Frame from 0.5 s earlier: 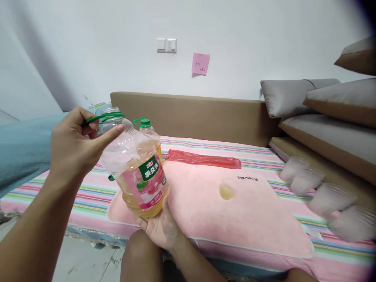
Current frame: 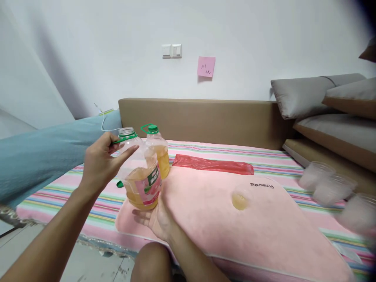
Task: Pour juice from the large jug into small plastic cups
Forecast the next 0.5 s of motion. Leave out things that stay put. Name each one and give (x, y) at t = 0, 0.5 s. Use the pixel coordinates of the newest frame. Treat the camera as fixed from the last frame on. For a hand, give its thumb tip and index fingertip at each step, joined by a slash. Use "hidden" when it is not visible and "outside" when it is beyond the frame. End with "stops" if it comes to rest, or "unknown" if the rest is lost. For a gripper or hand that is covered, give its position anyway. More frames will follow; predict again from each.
left hand: (134, 146)/(116, 150) (132, 153)/(116, 158)
right hand: (161, 187)/(139, 194) (163, 190)/(136, 206)

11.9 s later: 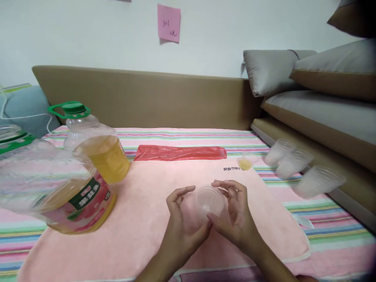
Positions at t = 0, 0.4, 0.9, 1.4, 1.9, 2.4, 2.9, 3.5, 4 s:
stack of clear plastic cups: (208, 205) (206, 207) (206, 209) (204, 210) (206, 212) stops
small clear plastic cup: hidden hidden hidden (216, 194) (227, 179) (220, 184) (215, 184) stops
left hand: (207, 218)/(187, 192) (206, 219)/(186, 193) (205, 220)/(187, 192) (209, 222)/(187, 191) (210, 225)/(188, 193) (214, 235)/(190, 193) (191, 213)/(181, 192) (185, 206)/(179, 191) (177, 198)/(171, 188)
right hand: (210, 213)/(224, 186) (209, 216)/(222, 187) (208, 219)/(221, 188) (221, 205)/(240, 175) (228, 181)/(247, 163) (220, 185)/(233, 168) (216, 188)/(227, 170) (235, 185)/(244, 170) (238, 224)/(238, 214)

